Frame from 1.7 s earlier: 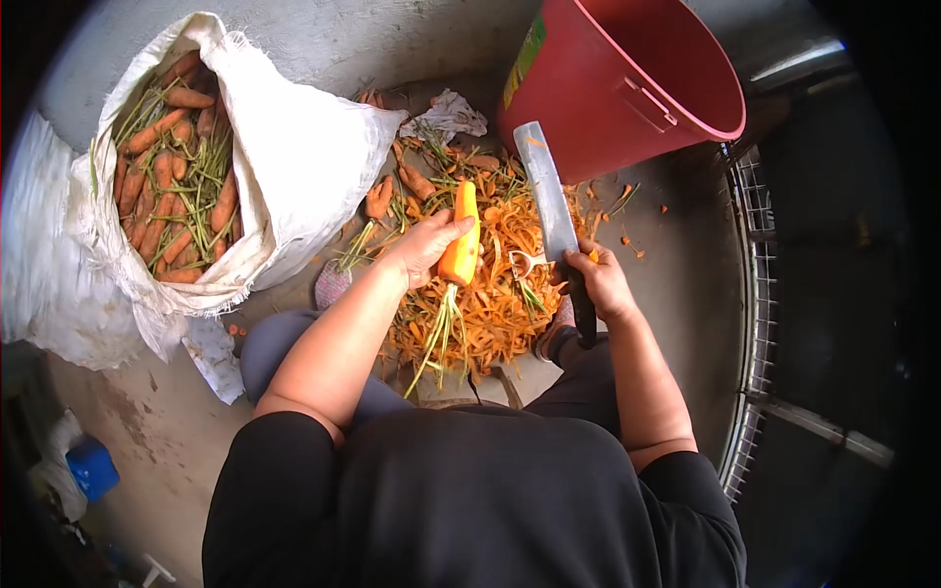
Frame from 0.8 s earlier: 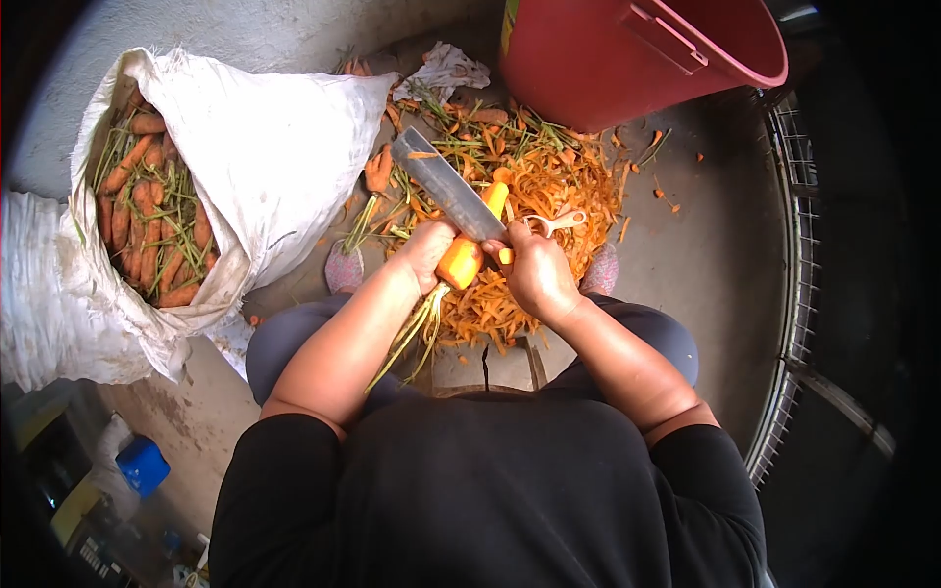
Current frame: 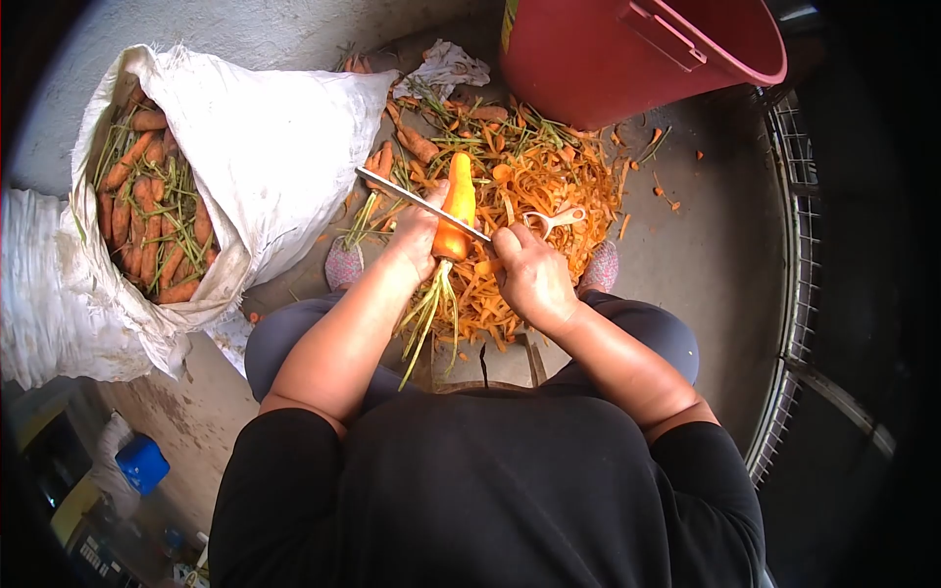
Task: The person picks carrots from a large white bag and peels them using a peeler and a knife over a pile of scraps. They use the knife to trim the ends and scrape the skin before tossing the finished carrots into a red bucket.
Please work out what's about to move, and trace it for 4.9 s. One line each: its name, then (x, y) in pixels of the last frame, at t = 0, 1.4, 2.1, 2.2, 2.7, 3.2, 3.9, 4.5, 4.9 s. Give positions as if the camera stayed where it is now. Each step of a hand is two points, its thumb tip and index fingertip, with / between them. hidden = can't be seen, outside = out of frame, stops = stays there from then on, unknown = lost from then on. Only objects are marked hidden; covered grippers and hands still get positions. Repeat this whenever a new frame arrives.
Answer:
broad knife with black handle: (448, 219) (448, 224) (462, 219) (459, 216) (487, 186) (472, 208) (502, 166) (454, 217) (499, 173)
thick peeled carrot with long stalks: (456, 210) (460, 212) (460, 215) (460, 214) (470, 220) (481, 217) (464, 211) (458, 208) (482, 194)
left hand: (445, 179)/(466, 194) (449, 193)/(477, 209) (450, 195)/(480, 214) (452, 195)/(480, 215) (471, 209)/(487, 228) (488, 266)/(496, 247) (461, 197)/(483, 201) (453, 197)/(469, 202) (454, 200)/(470, 215)
right hand: (503, 261)/(503, 249) (496, 256)/(494, 242) (494, 254)/(498, 240) (495, 254)/(499, 240) (505, 224)/(511, 219) (481, 252)/(503, 236) (499, 219)/(525, 213) (466, 259)/(503, 241) (492, 218)/(502, 215)

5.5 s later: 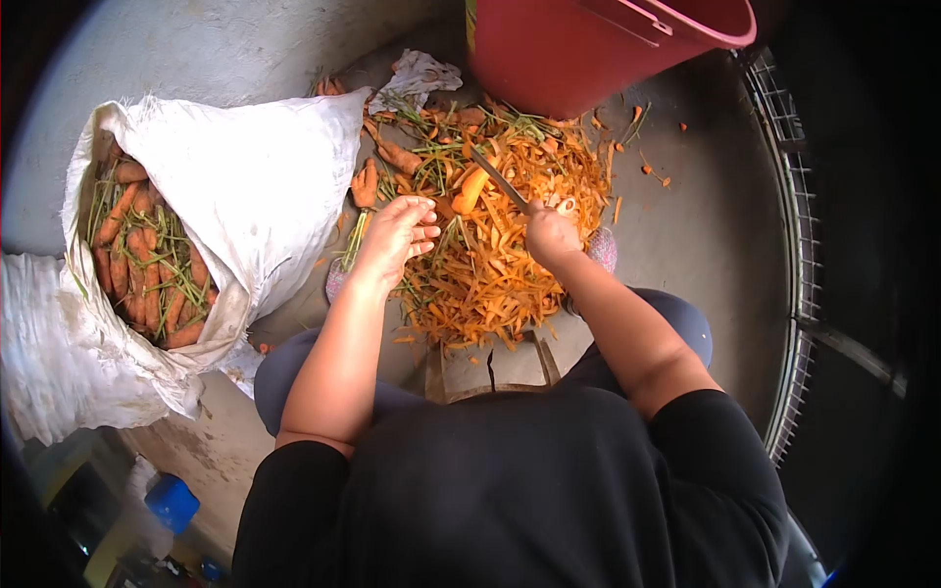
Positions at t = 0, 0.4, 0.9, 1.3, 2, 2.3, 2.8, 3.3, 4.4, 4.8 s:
broad knife with black handle: (512, 193) (489, 197) (469, 230) (480, 188) (480, 183) (469, 200) (459, 200) (508, 243) (510, 238) (501, 236)
thick peeled carrot with long stalks: (470, 190) (470, 190) (383, 186) (389, 182) (467, 240) (467, 249) (457, 244) (460, 237) hidden hidden
left hand: (424, 204)/(431, 206) (422, 220)/(429, 226) (404, 184)/(401, 172) (416, 196)/(400, 171) (485, 257)/(472, 232) (484, 270)/(477, 242) (463, 251)/(447, 232) (496, 237)/(484, 232) outside/(589, 587) (175, 242)/(167, 232)
right hand: (541, 225)/(539, 215) (504, 219)/(505, 210) (486, 261)/(489, 265) (503, 218)/(502, 217) (485, 268)/(514, 206) (480, 268)/(506, 227) (466, 248)/(487, 237) (524, 204)/(506, 247) (505, 230)/(508, 259) (481, 249)/(510, 244)

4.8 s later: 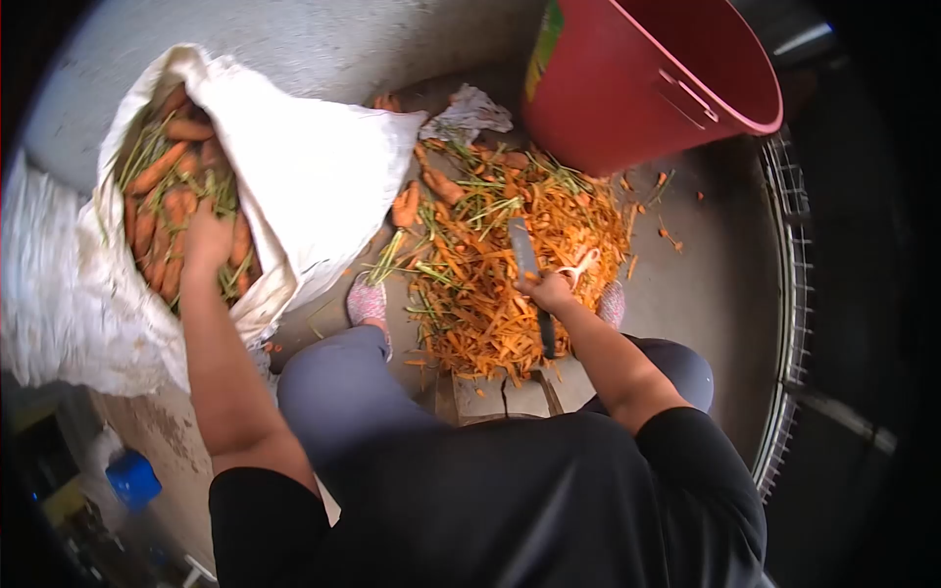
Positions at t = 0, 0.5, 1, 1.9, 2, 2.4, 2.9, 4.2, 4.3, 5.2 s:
broad knife with black handle: (531, 276) (549, 293) stops
pale pink Y-shaped peeler: (578, 269) (585, 263) (615, 246) (553, 281) (552, 278) (652, 206) (650, 206) (602, 230) (556, 291) (648, 207)
long tapered carrot: (240, 240) (224, 208) (452, 222) (521, 282) (524, 282) (535, 279) (538, 286) (512, 283) (514, 284) (521, 282)
left hand: (227, 211)/(218, 199) (239, 234)/(213, 227) (432, 213)/(471, 216) (522, 248)/(554, 269) (528, 250)/(557, 272) (527, 263)/(552, 270) (532, 273)/(550, 270) (512, 262)/(531, 261) (519, 264)/(540, 272) (519, 262)/(537, 263)
right hand: (517, 284)/(542, 285) (564, 274)/(585, 272) (606, 246)/(613, 223) (562, 255)/(555, 244) (560, 251)/(555, 243) (660, 197)/(666, 191) (653, 192)/(657, 191) (609, 215)/(610, 207) (554, 279)/(550, 266) (649, 195)/(655, 197)

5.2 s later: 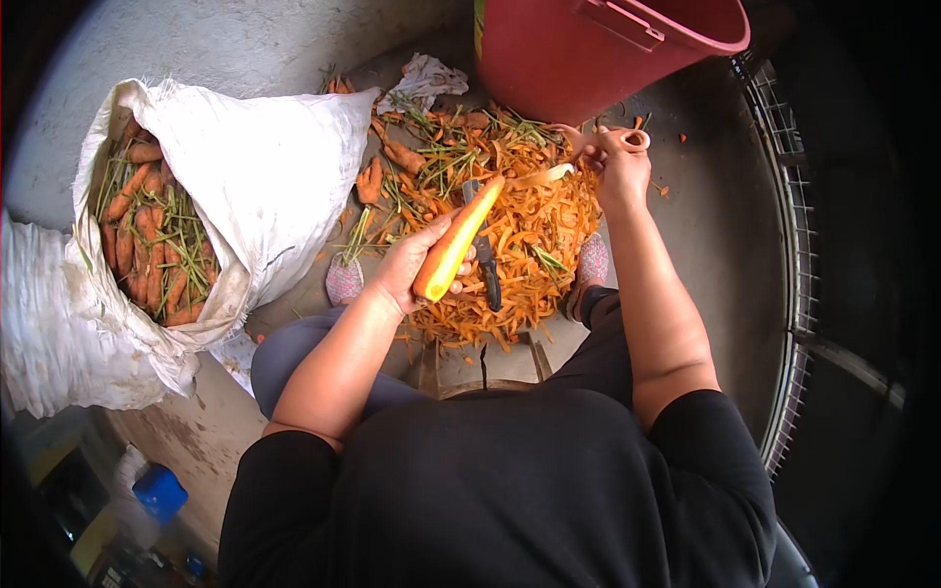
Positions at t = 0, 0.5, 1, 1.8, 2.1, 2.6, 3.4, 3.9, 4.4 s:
pale pink Y-shaped peeler: (597, 143) (557, 154) (485, 212) (581, 147) (466, 243) (463, 244) (538, 164) (484, 212) (457, 256)
left hand: (446, 219)/(472, 217) (451, 222)/(476, 219) (445, 223)/(469, 223) (448, 223)/(468, 218) (445, 222)/(477, 233) (448, 225)/(472, 233) (456, 230)/(479, 238) (447, 226)/(473, 235) (442, 218)/(481, 230)
right hand: (597, 130)/(606, 132) (561, 138)/(566, 138) (494, 190)/(494, 186) (581, 134)/(586, 135) (469, 230)/(465, 218) (467, 226)/(464, 214) (548, 143)/(548, 144) (494, 187)/(493, 186) (460, 238)/(458, 230)

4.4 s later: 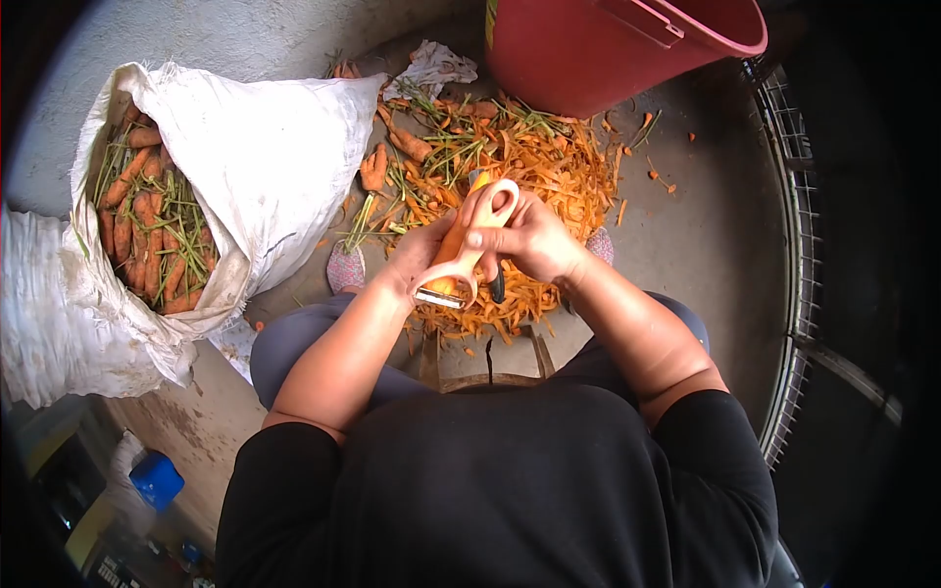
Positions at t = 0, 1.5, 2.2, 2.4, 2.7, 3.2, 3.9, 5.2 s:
broad knife with black handle: (497, 282) (497, 282) (481, 236) (466, 214) (403, 301) (397, 293) (408, 221) (519, 238)
pale pink Y-shaped peeler: (469, 250) (562, 197) (561, 216) stops
long tapered carrot: (457, 240) (437, 237) (410, 239) (410, 246) (417, 252) (428, 238) (440, 225) (468, 151)
left hand: (451, 208)/(491, 222) (426, 207)/(452, 218) (425, 221)/(428, 222) (434, 234)/(432, 229) (442, 248)/(438, 232) (427, 208)/(442, 219) (429, 184)/(442, 192) (472, 153)/(467, 165)
right hand: (471, 230)/(469, 222) (554, 184)/(557, 195) (487, 259)/(502, 253) (488, 234)/(503, 231) (502, 270)/(516, 264) (489, 264)/(493, 252) (456, 255)/(487, 249) (516, 203)/(510, 242)

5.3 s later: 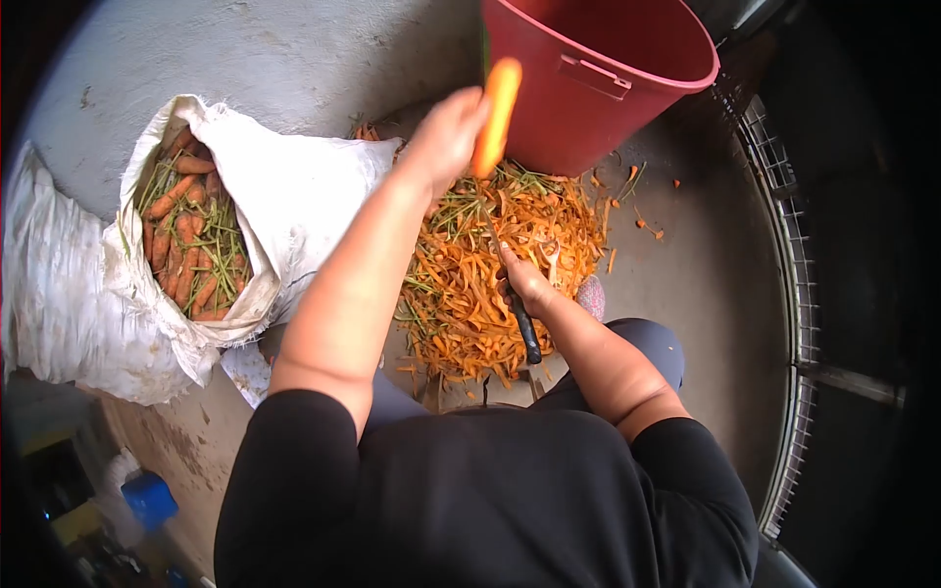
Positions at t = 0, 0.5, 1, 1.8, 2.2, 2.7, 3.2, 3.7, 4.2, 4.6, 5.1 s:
broad knife with black handle: (506, 272) (504, 283) (487, 278) stops
pale pink Y-shaped peeler: (554, 262) (554, 262) (552, 250) (507, 213) (521, 193) (505, 211) (532, 188) (546, 193) (535, 200) (545, 198) (536, 201)
short carrot with green stalks: hidden hidden hidden (305, 200) (433, 233) (458, 246) (448, 245) (462, 252) (466, 259) stops
left hand: (494, 101)/(499, 110) (264, 218)/(251, 212) (214, 172)/(218, 177) (286, 186)/(316, 183) (421, 213)/(453, 223) (445, 230)/(473, 236) (437, 225)/(464, 233) (456, 230)/(481, 242) (460, 239)/(481, 245) stops
right hand: (503, 244)/(499, 276) (488, 285)/(507, 290) (536, 254)/(560, 248) (505, 227)/(506, 215) (551, 196)/(552, 195) (524, 190)/(531, 193) (559, 158)/(565, 171) (567, 166)/(573, 175) (558, 167)/(566, 175) (569, 166)/(575, 172) (563, 168)/(567, 174)

